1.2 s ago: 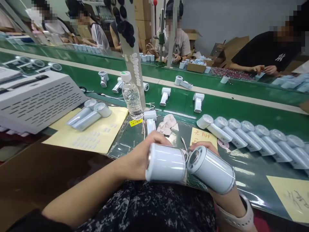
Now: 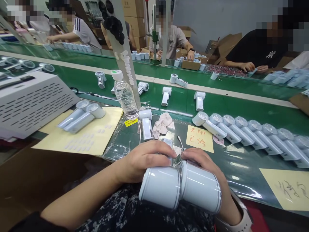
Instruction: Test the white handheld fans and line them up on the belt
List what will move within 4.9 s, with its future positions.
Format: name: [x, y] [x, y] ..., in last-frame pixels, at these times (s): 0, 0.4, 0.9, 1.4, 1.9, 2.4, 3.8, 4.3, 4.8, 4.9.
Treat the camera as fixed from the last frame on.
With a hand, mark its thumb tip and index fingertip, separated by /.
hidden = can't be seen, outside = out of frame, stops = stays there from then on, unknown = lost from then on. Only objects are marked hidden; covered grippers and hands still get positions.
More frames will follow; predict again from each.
white handheld fan: [160, 186] [160, 184] [179, 213] [181, 209] [180, 209] [179, 159] hidden hidden hidden hidden
white handheld fan: [200, 186] [199, 185] [195, 175] [197, 173] [197, 173] hidden hidden hidden hidden hidden
white handheld fan: [199, 101] [199, 101] [199, 101] [199, 101] [199, 101] [199, 101] [199, 101] [181, 82] [119, 41] hidden
white handheld fan: [166, 96] [166, 96] [166, 96] [166, 96] [166, 96] [166, 96] [166, 96] [166, 96] [158, 78] [138, 69]
left hand: [165, 173]/[172, 167] [165, 174]/[170, 168] [181, 202]/[178, 199] [178, 194]/[184, 187] [176, 198]/[181, 191] [189, 193]/[188, 138] unknown
right hand: [185, 171]/[181, 157] [180, 177]/[179, 157] [188, 164]/[186, 152] [199, 160]/[196, 147] [197, 161]/[193, 147] unknown

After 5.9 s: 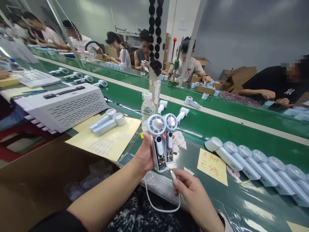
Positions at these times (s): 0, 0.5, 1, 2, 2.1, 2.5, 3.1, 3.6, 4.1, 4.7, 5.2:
white handheld fan: [169, 136] [169, 138] [167, 141] [197, 146] [205, 157] [202, 165] [202, 168] [204, 167] [200, 171] stops
white handheld fan: [158, 142] [157, 144] [150, 147] [181, 157] [172, 145] [178, 155] [180, 159] [180, 157] [172, 156] [174, 157] [171, 159]
white charging cable: [163, 211] [156, 207] [157, 207] [157, 150] stops
left hand: [145, 132]/[165, 140] [146, 140]/[168, 147] [135, 141]/[162, 149] [175, 165]/[180, 156] [168, 148]/[176, 150] [180, 153]/[181, 158] [185, 176]/[182, 165] [181, 173]/[180, 165] [176, 162]/[175, 157] [176, 164]/[176, 159] [176, 160]/[175, 158]
right hand: [172, 176]/[170, 176] [170, 175]/[165, 189] [172, 172]/[169, 190] [186, 172]/[186, 159] [190, 173]/[194, 160] [192, 173]/[191, 166] [197, 179]/[192, 171] [197, 177]/[191, 172] [194, 176]/[188, 171] [194, 175]/[187, 170] [193, 176]/[188, 173]

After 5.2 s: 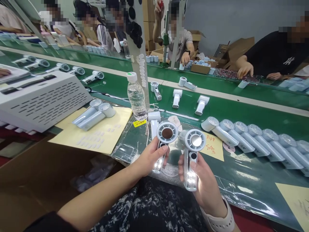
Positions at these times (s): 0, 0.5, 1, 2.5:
white handheld fan: [193, 158] [197, 159] [195, 161] [203, 166]
white handheld fan: [163, 146] [169, 147] [173, 149] [174, 154]
left hand: [170, 146]/[169, 143] [171, 147]/[173, 144] [172, 151]/[174, 143] [175, 152]/[177, 144]
right hand: [189, 160]/[183, 157] [194, 156]/[190, 153] [202, 156]/[190, 151] [208, 161]/[199, 154]

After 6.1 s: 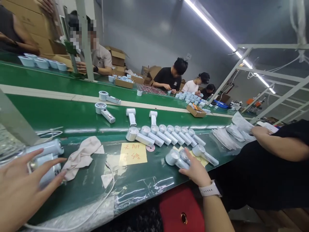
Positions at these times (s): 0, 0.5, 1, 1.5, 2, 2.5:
white handheld fan: [154, 118] [154, 118] [139, 118] [117, 133] [28, 192] outside
white handheld fan: [131, 117] [131, 117] [128, 121] [97, 154] outside outside
white charging cable: [89, 217] [89, 217] [89, 217] [89, 217] [92, 226] outside
right hand: [182, 168]/[184, 148] [167, 138]/[166, 131] [129, 123]/[133, 121] [107, 162]/[118, 147] [104, 172]/[105, 175] outside

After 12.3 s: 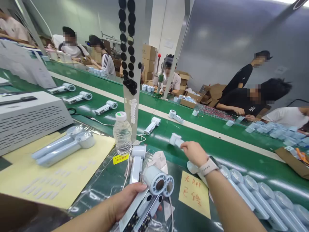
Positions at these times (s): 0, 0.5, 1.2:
white handheld fan: [159, 197] [174, 191] outside
white handheld fan: [146, 195] [149, 205] [156, 231]
white handheld fan: [177, 142] [169, 161] [169, 161]
right hand: [182, 147]/[181, 150] outside/[163, 201] outside/[176, 220]

